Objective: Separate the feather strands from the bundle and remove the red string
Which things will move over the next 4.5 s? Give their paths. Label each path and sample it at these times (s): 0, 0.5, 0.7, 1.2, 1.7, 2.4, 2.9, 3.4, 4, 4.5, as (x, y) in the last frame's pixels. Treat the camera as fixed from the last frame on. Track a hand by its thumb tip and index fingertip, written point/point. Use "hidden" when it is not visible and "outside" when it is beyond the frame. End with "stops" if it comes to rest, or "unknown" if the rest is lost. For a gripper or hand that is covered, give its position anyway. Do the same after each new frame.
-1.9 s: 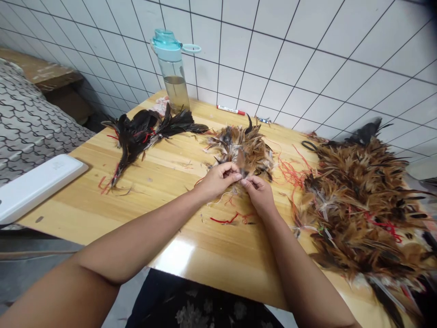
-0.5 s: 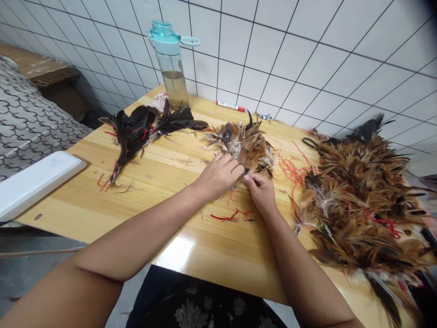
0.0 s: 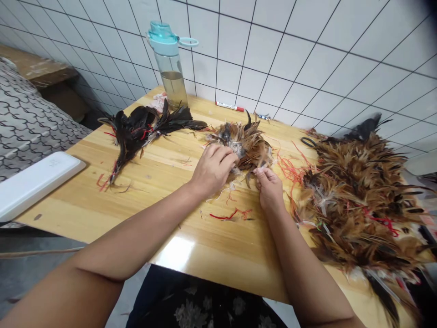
small bunch of brown feathers: (260, 159) (268, 159) (266, 158) (253, 161) (249, 164) (255, 161) (251, 162) (248, 164) (247, 164) (243, 166)
left hand: (234, 165)/(238, 161) (246, 178)/(253, 177) (248, 175)/(249, 178) (241, 164)/(238, 165) (237, 164)/(237, 165) (243, 173)/(241, 169) (238, 168)/(237, 169) (237, 164)/(235, 165) (244, 176)/(238, 167) (241, 178)/(234, 179)
right hand: (258, 167)/(255, 173) (263, 167)/(260, 170) (260, 168)/(257, 171) (247, 174)/(246, 179) (241, 178)/(242, 182) (248, 173)/(250, 178) (245, 176)/(247, 182) (242, 177)/(245, 184) (241, 178)/(243, 184) (237, 181)/(236, 186)

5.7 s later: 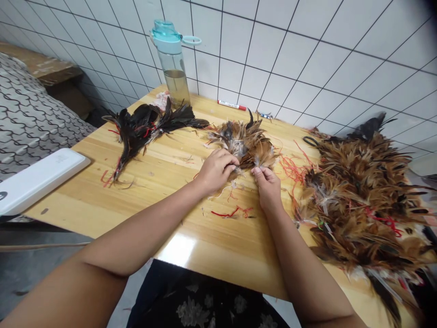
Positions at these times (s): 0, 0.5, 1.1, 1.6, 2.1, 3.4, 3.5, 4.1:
small bunch of brown feathers: hidden (258, 157) (252, 164) (257, 160) (250, 162) (255, 159) stops
left hand: (234, 165)/(238, 165) (239, 167)/(239, 169) (244, 174)/(241, 173) (229, 157)/(231, 157) (242, 172)/(242, 174) (237, 174)/(234, 176) (237, 172)/(234, 176) (239, 177)/(233, 174)

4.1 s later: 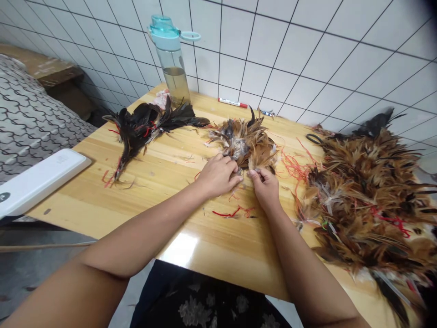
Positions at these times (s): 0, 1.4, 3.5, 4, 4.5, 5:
left hand: (240, 176)/(234, 173) (237, 162)/(239, 160) (236, 177)/(238, 177) (233, 176)/(236, 175) (240, 175)/(238, 176) (237, 170)/(236, 167)

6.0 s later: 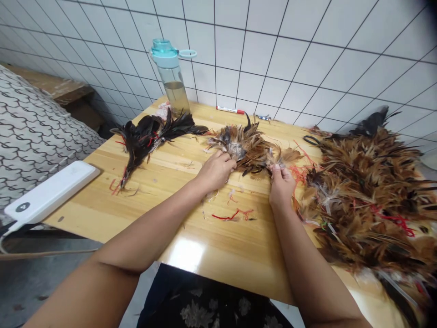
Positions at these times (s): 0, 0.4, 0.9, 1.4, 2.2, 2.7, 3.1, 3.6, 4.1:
small bunch of brown feathers: (282, 158) (275, 156) (253, 161) (256, 160) (260, 159) (248, 162) (247, 167) (249, 166) (245, 168)
left hand: (233, 168)/(235, 170) (235, 157)/(230, 160) (239, 166)/(235, 169) (231, 160)/(234, 157) (241, 182)/(241, 183) (237, 178)/(238, 179) (238, 181)/(236, 180) (237, 170)/(242, 163) (240, 179)/(239, 186)
right hand: (275, 166)/(268, 167) (266, 167)/(261, 170) (245, 175)/(245, 184) (248, 173)/(247, 179) (253, 170)/(251, 175) (244, 177)/(245, 184) (240, 183)/(241, 188) (241, 180)/(242, 186) (240, 185)/(238, 192)

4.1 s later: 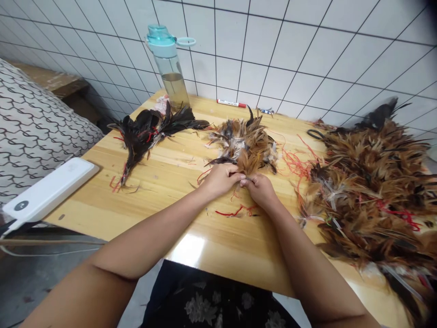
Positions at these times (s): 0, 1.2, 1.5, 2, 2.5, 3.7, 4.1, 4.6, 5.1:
small bunch of brown feathers: (248, 164) (239, 159) (239, 160) (242, 157) (244, 156) (239, 158) (238, 157) (244, 162) (263, 150)
left hand: (243, 175)/(242, 182) (246, 166)/(238, 172) (247, 167)/(239, 173) (246, 168)/(238, 172) (245, 171)/(246, 169) (248, 171)/(240, 176) (245, 171)/(239, 175) (246, 179)/(246, 175) (256, 159)/(256, 156)
right hand: (243, 181)/(241, 188) (243, 176)/(241, 179) (241, 178)/(239, 180) (242, 177)/(240, 179) (243, 176)/(242, 175) (238, 180)/(238, 185) (240, 179)/(237, 183) (239, 181)/(240, 188) (261, 165)/(257, 172)

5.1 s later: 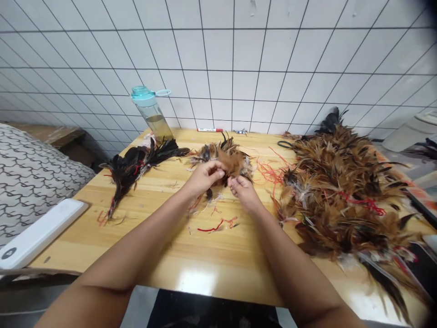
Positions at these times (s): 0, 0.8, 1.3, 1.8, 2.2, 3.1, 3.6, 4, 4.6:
small bunch of brown feathers: (231, 165) (254, 162) (266, 160) (262, 160) (233, 169) (235, 166) (232, 167) (229, 167) (223, 171)
left hand: (226, 173)/(227, 171) (229, 173)/(230, 179) (204, 175)/(213, 173) (211, 177)/(212, 180) (217, 185)/(218, 186) (204, 174)/(208, 175) (212, 181)/(216, 182) (212, 175)/(211, 175) (213, 178)/(216, 179)

